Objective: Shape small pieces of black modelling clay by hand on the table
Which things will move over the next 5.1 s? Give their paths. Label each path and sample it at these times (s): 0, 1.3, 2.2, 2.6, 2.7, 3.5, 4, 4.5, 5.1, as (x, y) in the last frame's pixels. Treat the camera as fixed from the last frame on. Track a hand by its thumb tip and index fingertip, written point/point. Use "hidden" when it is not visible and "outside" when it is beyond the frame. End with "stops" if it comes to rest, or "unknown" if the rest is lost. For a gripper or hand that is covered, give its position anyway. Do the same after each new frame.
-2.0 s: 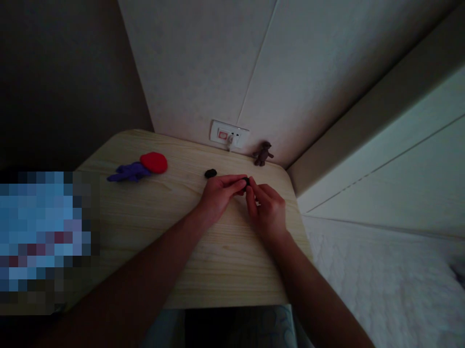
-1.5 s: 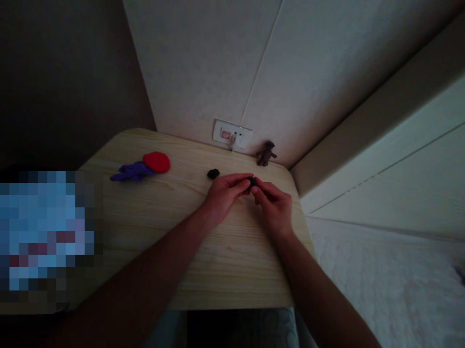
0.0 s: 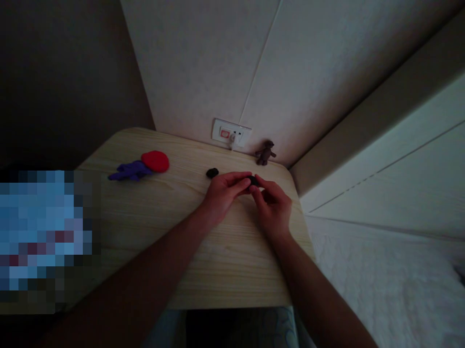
flattened black clay piece: (253, 181) (252, 183) (250, 184) (250, 184) (251, 184) (253, 189) (252, 193) (253, 191) (253, 197)
left hand: (253, 181)/(251, 174) (253, 181)/(252, 176) (252, 182)/(253, 177) (252, 184)/(256, 176) (253, 185)/(257, 177) (252, 187)/(255, 179) (254, 188)/(259, 183) (254, 188)/(255, 181) (257, 191)/(260, 182)
right hand: (253, 188)/(253, 176) (250, 190)/(252, 179) (253, 189)/(251, 179) (248, 190)/(251, 187) (249, 189)/(253, 186) (243, 198)/(246, 184) (246, 198)/(250, 193) (248, 194)/(248, 188) (259, 196)/(254, 192)

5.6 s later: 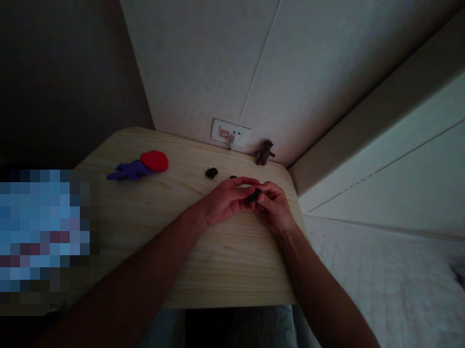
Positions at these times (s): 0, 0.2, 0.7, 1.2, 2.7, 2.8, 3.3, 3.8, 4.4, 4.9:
flattened black clay piece: (253, 196) (253, 197) (253, 196) (251, 189) (265, 198) (267, 196) (267, 196) (266, 196) (261, 204) (264, 199)
left hand: (257, 189)/(257, 184) (258, 190)/(258, 184) (257, 190)/(258, 182) (251, 187)/(250, 175) (251, 182)/(253, 180) (244, 174)/(248, 177) (242, 175)/(247, 179) (264, 194)/(259, 197) (261, 205)/(257, 207) (249, 184)/(253, 191)
right hand: (257, 196)/(255, 191) (258, 195)/(256, 193) (260, 191)/(258, 194) (245, 198)/(250, 180) (248, 199)/(255, 200) (251, 197)/(257, 198) (253, 198)/(256, 198) (250, 196)/(257, 193) (241, 208)/(247, 206) (245, 198)/(253, 202)

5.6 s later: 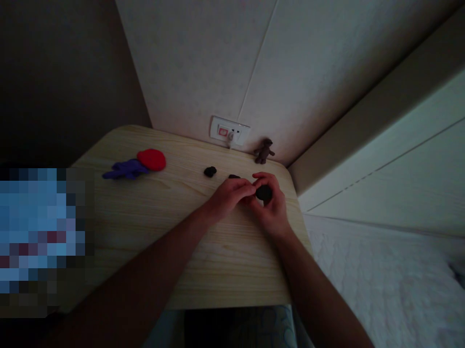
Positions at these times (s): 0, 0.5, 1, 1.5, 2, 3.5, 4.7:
flattened black clay piece: (264, 193) (260, 203) (262, 200) (259, 205) (264, 203) (260, 206) (268, 202)
left hand: (256, 189)/(253, 198) (260, 202)/(250, 204) (259, 197)/(252, 204) (258, 203)/(256, 204) (252, 186)/(251, 198) (260, 207)/(257, 209) (245, 177)/(249, 192)
right hand: (249, 196)/(254, 191) (243, 206)/(249, 200) (244, 200)/(253, 201) (239, 210)/(239, 202) (243, 199)/(250, 207) (236, 211)/(242, 209) (247, 198)/(255, 208)

